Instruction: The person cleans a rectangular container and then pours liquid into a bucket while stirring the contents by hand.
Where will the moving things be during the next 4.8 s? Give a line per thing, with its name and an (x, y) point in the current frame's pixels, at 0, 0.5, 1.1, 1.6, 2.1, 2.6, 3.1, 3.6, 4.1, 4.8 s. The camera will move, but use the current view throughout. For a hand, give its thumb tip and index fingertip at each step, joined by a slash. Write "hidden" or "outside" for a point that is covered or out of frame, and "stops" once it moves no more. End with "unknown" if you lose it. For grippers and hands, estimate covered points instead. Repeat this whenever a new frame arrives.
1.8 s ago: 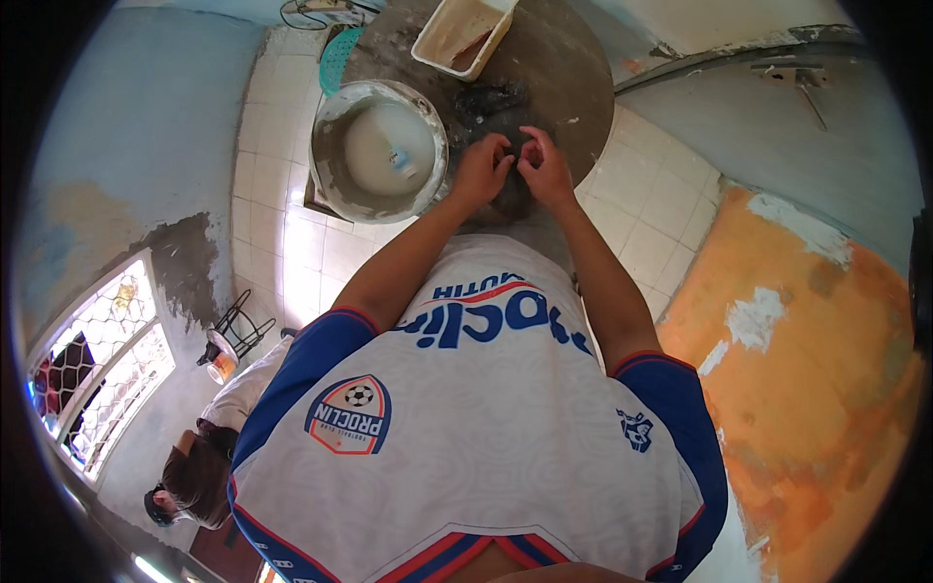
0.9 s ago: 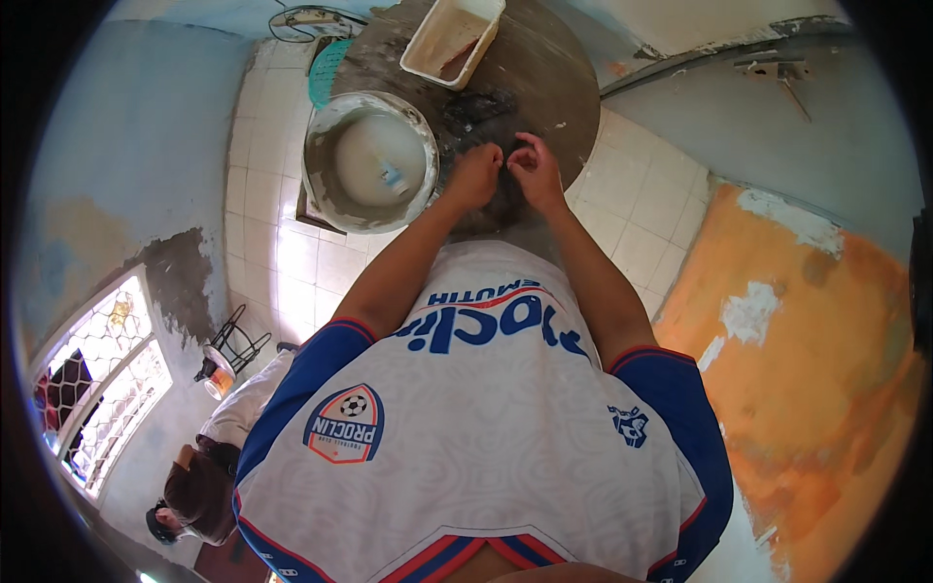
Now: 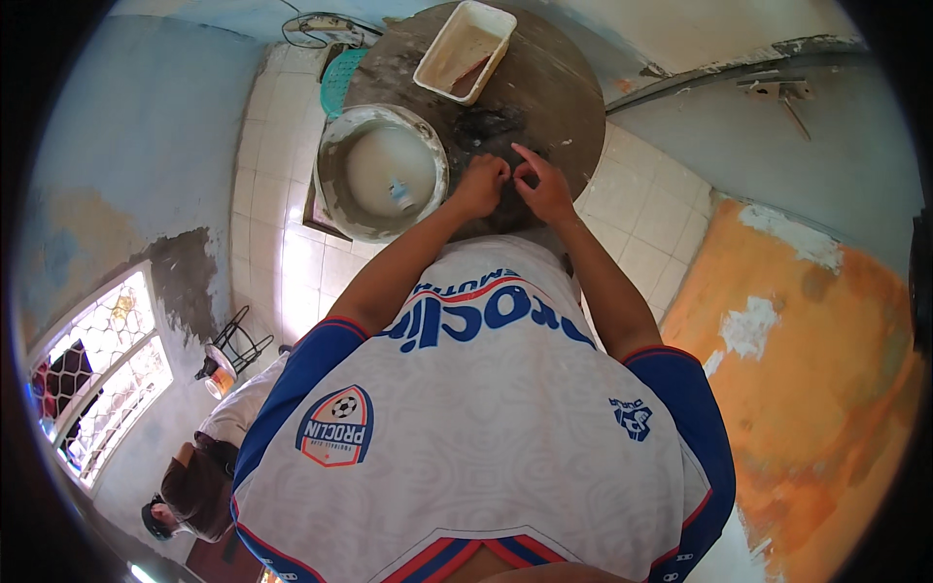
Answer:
right hand: (518, 181)/(513, 144) (516, 183)/(516, 146) (515, 183)/(512, 146) (510, 183)/(510, 148) (506, 181)/(513, 159) (509, 182)/(515, 159) (511, 183)/(511, 154) (505, 183)/(510, 160) (505, 186)/(515, 166) (503, 187)/(509, 169)

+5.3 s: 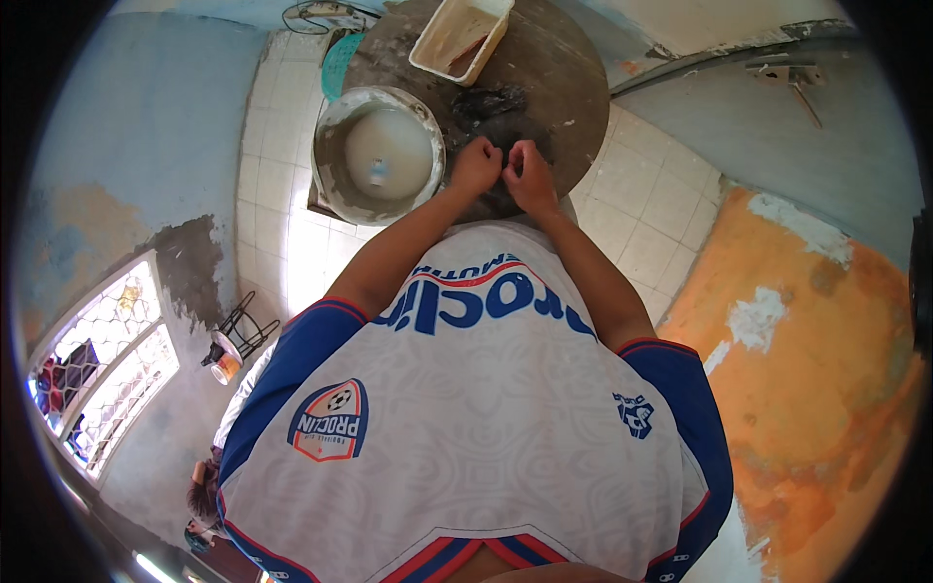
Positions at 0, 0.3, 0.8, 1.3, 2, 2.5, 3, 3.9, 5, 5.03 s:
black plastic bag of powder: (500, 124) (499, 127) (501, 133) (501, 136) (506, 128) (503, 134) (507, 143) (533, 140) (514, 138) (510, 146)
left hand: (496, 155)/(492, 154) (496, 156)/(493, 152) (490, 138)/(485, 141) (504, 180)/(487, 148) (507, 173)/(503, 159) (500, 202)/(492, 186) (480, 189)/(477, 182) (498, 181)/(498, 129) (477, 163)/(462, 136) (475, 166)/(460, 139)
right hand: (507, 166)/(513, 151) (509, 170)/(516, 154) (513, 163)/(519, 148) (519, 169)/(514, 156) (529, 149)/(526, 130) (530, 130)/(535, 121) (558, 131)/(567, 101) (591, 121)/(598, 122) (585, 126)/(580, 118) (586, 133)/(581, 125)

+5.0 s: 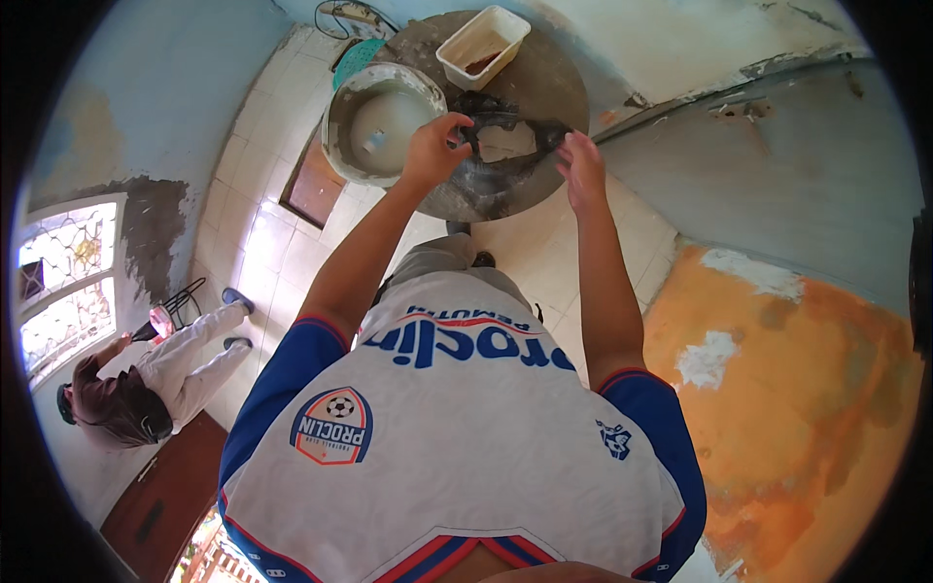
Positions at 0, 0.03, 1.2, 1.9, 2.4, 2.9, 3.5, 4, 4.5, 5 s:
black plastic bag of powder: (506, 140) (502, 143) (504, 132) (504, 132) (504, 132) (504, 132) (505, 138) (496, 129) stops
red plastic scraper: (483, 64) (483, 64) (483, 64) (505, 54) (498, 46) (542, 168) (538, 172) (507, 157) (519, 153) (503, 142)
left hand: (474, 147)/(467, 120) (472, 148)/(465, 121) (265, 172)/(265, 158) (289, 112)/(293, 104) (335, 65)/(342, 59) (416, 123)/(444, 106) (470, 145)/(481, 142) (463, 138)/(464, 129) (457, 131)/(463, 120) (459, 139)/(460, 127)
right hand: (569, 135)/(565, 131) (569, 141)/(565, 138) (489, 137)/(494, 137) (493, 63)/(507, 59) (520, 58)/(537, 64) (547, 198)/(571, 204) (520, 194)/(545, 209) (502, 166)/(522, 169) (532, 152)/(542, 158) (501, 154)/(517, 142)

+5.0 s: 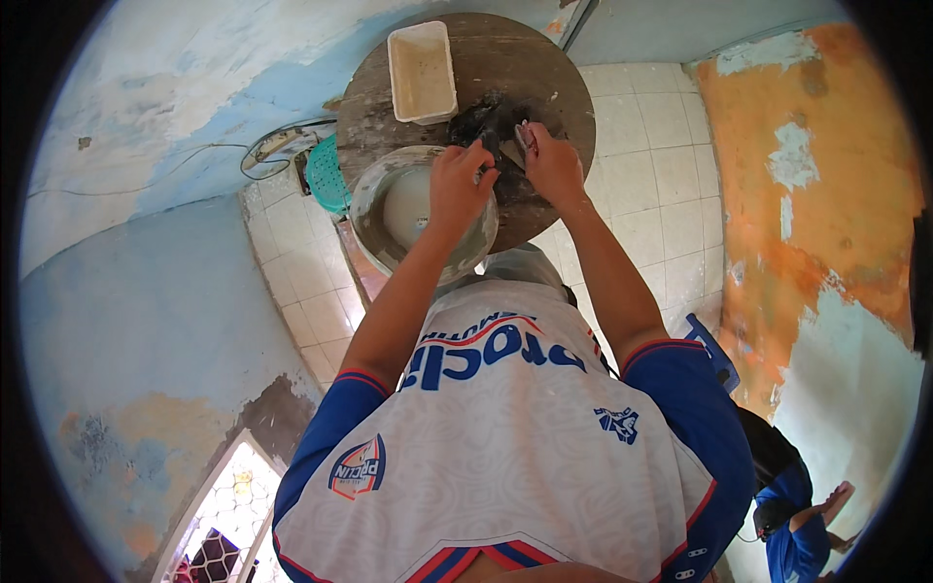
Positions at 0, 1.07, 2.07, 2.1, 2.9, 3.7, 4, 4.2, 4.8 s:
red plastic scraper: (525, 138) (529, 113) (548, 139) (548, 139) (536, 136) (519, 130) (512, 135) (509, 137) (509, 142)
left hand: (495, 173)/(487, 163) (496, 179)/(490, 169) (502, 185)/(497, 179) (503, 185)/(498, 180) (488, 145)/(466, 129) (480, 155)/(466, 134) (478, 160)/(463, 141) (474, 162)/(459, 143) (475, 162)/(453, 138)
right hand: (533, 149)/(535, 127) (531, 111)/(532, 113) (546, 132)/(555, 135) (546, 132)/(555, 135) (549, 133)/(550, 123) (525, 128)/(522, 114) (521, 131)/(518, 116) (515, 135)/(512, 120) (518, 138)/(518, 123)

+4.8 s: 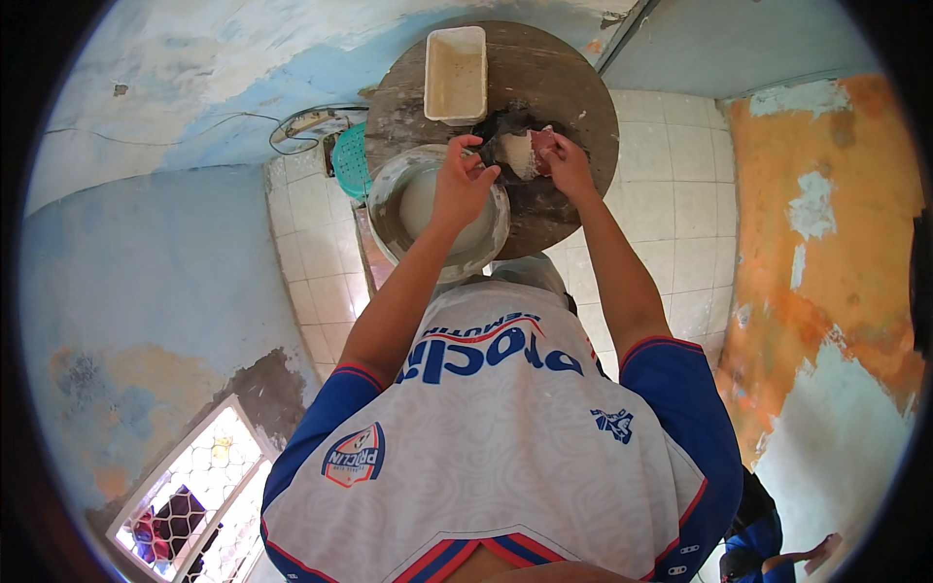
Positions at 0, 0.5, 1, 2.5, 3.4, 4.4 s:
red plastic scraper: (532, 153) (548, 158) (549, 157) (564, 157) (565, 159) (575, 154)
left hand: (495, 168)/(477, 141) (506, 170)/(482, 135) (512, 167)/(490, 130) (473, 197)/(442, 152) (427, 231)/(402, 187) (428, 226)/(403, 184)
right hand: (542, 151)/(544, 136) (560, 160)/(558, 146) (563, 160)/(563, 147) (580, 166)/(586, 153) (579, 171)/(590, 159) (587, 164)/(598, 149)

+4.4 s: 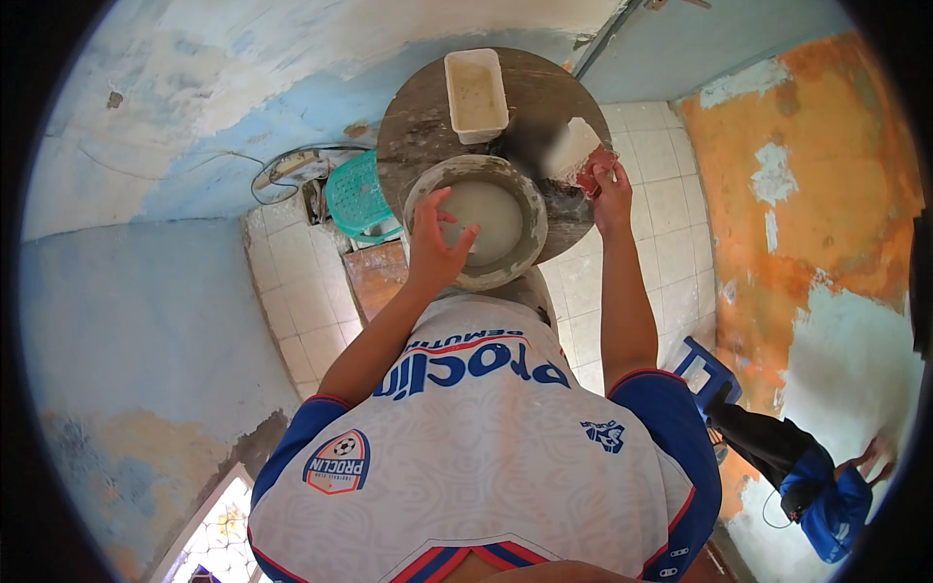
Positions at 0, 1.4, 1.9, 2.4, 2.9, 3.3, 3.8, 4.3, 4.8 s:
red plastic scraper: (585, 157) (502, 92) (487, 90) (488, 92) (484, 81) (488, 76) (520, 77) (597, 167) (558, 172)
left hand: (475, 231)/(448, 192) (439, 233)/(401, 207) (442, 234)/(405, 207) (433, 235)/(395, 211) (433, 238)/(393, 211) (429, 239)/(389, 215) (454, 229)/(429, 200) (531, 189)/(557, 167) (537, 183)/(545, 178)
right hand: (598, 164)/(602, 151) (514, 83)/(515, 75) (486, 86)/(488, 83) (488, 75)/(494, 82) (480, 82)/(482, 85) (477, 82)/(482, 85) (535, 77)/(536, 72) (604, 176)/(608, 172) (569, 155)/(566, 173)

